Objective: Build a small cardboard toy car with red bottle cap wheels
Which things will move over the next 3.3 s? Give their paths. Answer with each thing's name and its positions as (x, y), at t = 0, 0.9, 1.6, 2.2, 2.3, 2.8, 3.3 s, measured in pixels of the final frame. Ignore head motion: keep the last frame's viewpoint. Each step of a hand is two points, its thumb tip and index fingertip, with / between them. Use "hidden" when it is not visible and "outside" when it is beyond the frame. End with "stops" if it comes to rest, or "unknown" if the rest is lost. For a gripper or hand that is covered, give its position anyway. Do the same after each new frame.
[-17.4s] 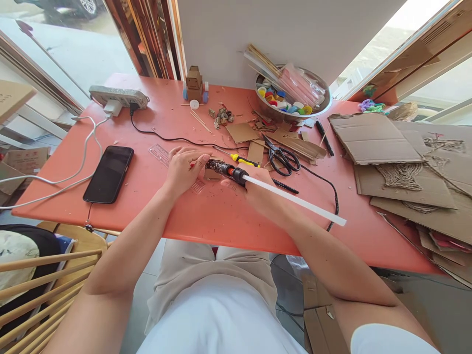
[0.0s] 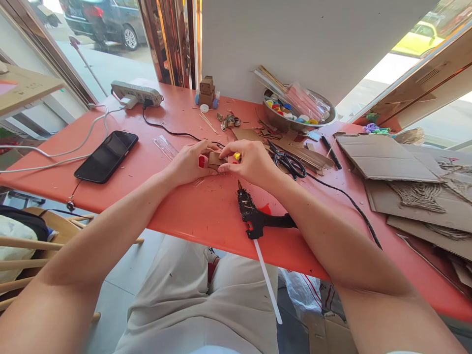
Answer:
left hand: (215, 173)/(217, 151) (214, 171)/(208, 163) (207, 167)/(206, 169) (211, 167)/(196, 169) (211, 166)/(196, 169) (212, 162)/(199, 166) (214, 157)/(206, 155)
right hand: (214, 169)/(214, 163) (219, 165)/(215, 165) (215, 170)/(213, 164) (217, 167)/(215, 161) (221, 162)/(216, 157) (254, 143)/(244, 144) (280, 209)/(260, 204)

